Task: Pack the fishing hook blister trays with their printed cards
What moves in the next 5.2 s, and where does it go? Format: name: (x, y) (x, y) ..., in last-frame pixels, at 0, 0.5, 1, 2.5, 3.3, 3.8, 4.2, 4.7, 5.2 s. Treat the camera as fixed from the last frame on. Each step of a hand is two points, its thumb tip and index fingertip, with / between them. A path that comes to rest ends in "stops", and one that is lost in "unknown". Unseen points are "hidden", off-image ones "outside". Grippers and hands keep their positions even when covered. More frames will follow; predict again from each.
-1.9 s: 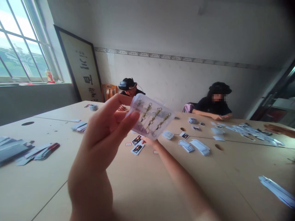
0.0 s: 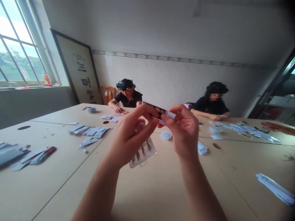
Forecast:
clear plastic fishing hook tray: (142, 150) (141, 146) (141, 143) (139, 143) (140, 143) (140, 143) (133, 141) (134, 146) (136, 147)
black printed sticker label: (156, 112) (157, 112) (156, 109) (158, 117) (156, 118) (155, 114) (151, 118) (149, 119) (149, 115)
white sticker backing paper: (159, 114) (160, 113) (158, 113) (158, 120) (157, 126) (157, 124) (151, 126) (147, 126) (146, 127)
left hand: (159, 121)/(159, 121) (156, 119)/(154, 117) (153, 116)/(152, 114) (150, 116)/(151, 120) (156, 119)/(156, 120) (158, 120)/(158, 114) (144, 109)/(144, 105) (149, 113)/(145, 121) (151, 114)/(146, 124)
right hand: (162, 115)/(167, 118) (158, 117)/(160, 120) (155, 117)/(155, 116) (161, 115)/(162, 117) (159, 114)/(160, 116) (163, 113)/(162, 116) (161, 122)/(157, 121) (150, 121)/(150, 117) (146, 125)/(148, 119)

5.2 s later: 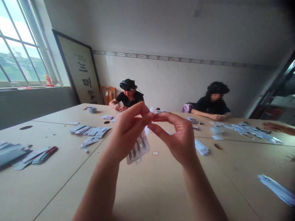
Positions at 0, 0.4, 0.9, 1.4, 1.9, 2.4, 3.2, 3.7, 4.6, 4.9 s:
clear plastic fishing hook tray: (138, 147) (139, 146) (139, 146) (138, 148) (142, 147) (138, 152) (136, 154) (136, 155) (142, 152) (141, 150)
black printed sticker label: (151, 115) (151, 115) hidden hidden hidden (155, 118) (156, 116) (159, 120) (162, 114) (162, 115)
white sticker backing paper: (147, 128) (148, 128) (148, 129) (149, 131) (150, 131) (154, 130) (154, 128) (156, 125) (159, 115) (157, 115)
left hand: (153, 115)/(148, 124) (153, 114)/(148, 123) (153, 114)/(149, 124) (154, 115)/(151, 124) (155, 114)/(151, 124) (155, 116)/(150, 127) (156, 118)/(153, 129) (157, 119)/(154, 129) (164, 125)/(158, 116) (155, 118)/(150, 124)
right hand: (148, 126)/(150, 120) (148, 123)/(149, 119) (149, 123)/(148, 120) (149, 125)/(150, 120) (151, 124)/(150, 119) (150, 128)/(151, 119) (153, 129)/(155, 121) (160, 120)/(162, 121) (164, 116)/(164, 119) (165, 115)/(163, 118)

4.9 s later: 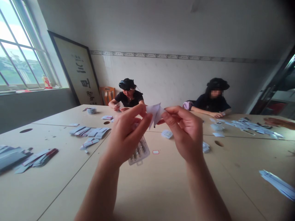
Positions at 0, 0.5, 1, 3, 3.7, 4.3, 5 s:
black printed sticker label: (159, 114) (156, 115) (156, 116) (162, 123) (161, 124) (160, 122) (158, 118)
white sticker backing paper: (153, 114) (148, 115) (148, 116) (152, 121) (150, 124) (147, 124) (145, 120)
left hand: (152, 117)/(147, 124) (144, 115)/(136, 125) (145, 115)/(138, 125) (149, 116)/(153, 101) (156, 122)/(155, 119) (153, 119)/(151, 121) (151, 112)/(151, 117)
right hand: (162, 114)/(160, 117) (160, 113)/(155, 122) (160, 112)/(156, 121) (158, 127)/(156, 122) (156, 128)/(155, 125) (156, 124)/(156, 123) (155, 121)/(157, 107)

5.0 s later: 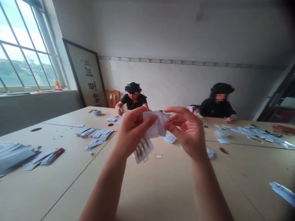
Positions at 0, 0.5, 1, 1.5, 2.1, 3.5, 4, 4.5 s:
clear plastic fishing hook tray: (143, 148) (143, 148) (141, 147) (143, 146) (142, 144) (133, 139) (143, 138) (161, 142)
black printed sticker label: (164, 122) (163, 124) (160, 121) (159, 122) (157, 120) (160, 116) (169, 115) (190, 107)
white sticker backing paper: (152, 123) (150, 123) (147, 121) (147, 122) (143, 121) (134, 118) (147, 125) (164, 136)
left hand: (158, 117)/(157, 120) (157, 115)/(155, 121) (154, 114)/(152, 119) (155, 115)/(154, 121) (152, 112)/(147, 122) (133, 106)/(134, 112) (153, 119)/(155, 121) (168, 131)/(168, 130)
right hand: (162, 125)/(164, 112) (161, 124)/(163, 117) (159, 123)/(162, 115) (157, 125)/(158, 117) (155, 123)/(158, 116) (164, 115)/(167, 111) (170, 113)/(175, 108) (190, 109)/(198, 103)

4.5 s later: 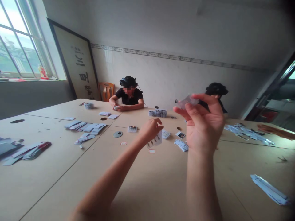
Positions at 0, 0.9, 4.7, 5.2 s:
clear plastic fishing hook tray: (154, 138) (136, 148) hidden hidden
black printed sticker label: (185, 102) (160, 108) hidden hidden
white sticker backing paper: (158, 133) (158, 157) stops
left hand: (162, 127)/(163, 126) (159, 113)/(161, 118) unknown
right hand: (185, 104)/(194, 98) (164, 115)/(166, 89) unknown

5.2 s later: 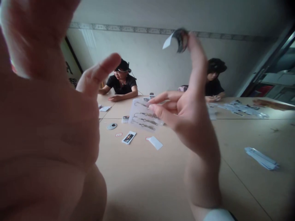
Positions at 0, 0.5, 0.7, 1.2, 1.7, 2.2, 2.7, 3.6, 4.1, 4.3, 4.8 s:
clear plastic fishing hook tray: hidden (150, 115) (146, 110) (132, 87) (144, 114) (139, 100) (141, 105) (134, 92) (142, 103) (140, 105) (139, 105)
black printed sticker label: hidden (182, 42) (198, 29) outside (172, 23) (175, 43) (176, 47) (155, 95) (150, 96) stops

